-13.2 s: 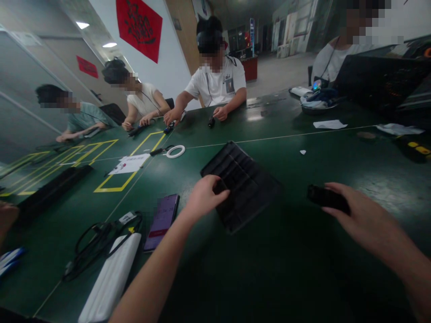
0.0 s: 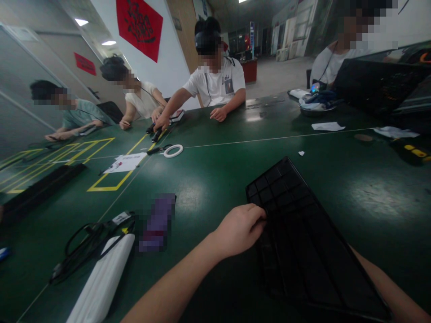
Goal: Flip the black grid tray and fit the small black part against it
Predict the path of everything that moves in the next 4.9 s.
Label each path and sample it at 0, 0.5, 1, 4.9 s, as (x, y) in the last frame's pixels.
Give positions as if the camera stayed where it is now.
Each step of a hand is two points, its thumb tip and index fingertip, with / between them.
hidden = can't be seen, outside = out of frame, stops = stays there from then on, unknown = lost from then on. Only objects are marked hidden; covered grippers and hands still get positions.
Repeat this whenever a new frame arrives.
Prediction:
black grid tray: (308, 244) (308, 243) (237, 180) (305, 240)
left hand: (263, 223)/(270, 225) (275, 233)/(268, 212) (229, 186)/(221, 181) (265, 221)/(261, 226)

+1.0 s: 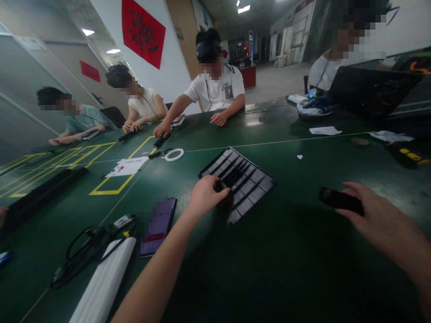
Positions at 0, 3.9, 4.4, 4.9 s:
black grid tray: (237, 184) (305, 243) (304, 243) (255, 202)
small black oblong part: (341, 200) hidden hidden (323, 205)
left hand: (229, 190)/(222, 185) (265, 224)/(261, 229) (263, 225)/(258, 215) (240, 207)/(230, 199)

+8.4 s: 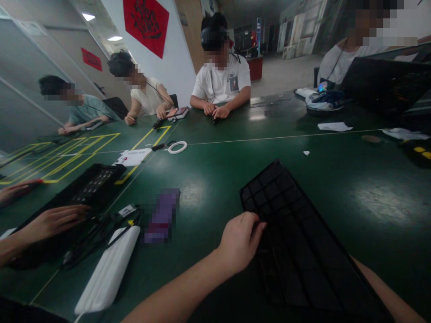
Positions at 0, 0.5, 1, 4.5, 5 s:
black grid tray: (302, 249) (302, 248) (246, 183) (309, 249) (309, 249)
left hand: (262, 224)/(261, 226) (268, 233)/(260, 214) (234, 188)/(224, 180) (253, 219)/(254, 216) (276, 245)/(267, 217)

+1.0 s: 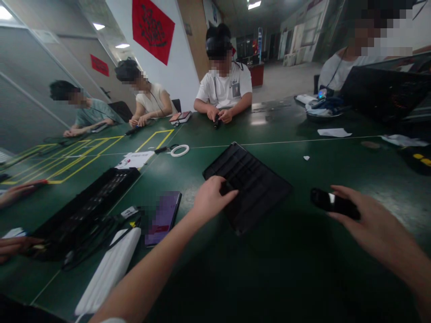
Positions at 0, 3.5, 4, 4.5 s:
black grid tray: (247, 187) (309, 253) (309, 253) (218, 167)
small black oblong part: (335, 204) hidden hidden (353, 206)
left hand: (235, 192)/(225, 183) (253, 223)/(255, 219) (276, 249)/(268, 220) (216, 174)/(207, 174)

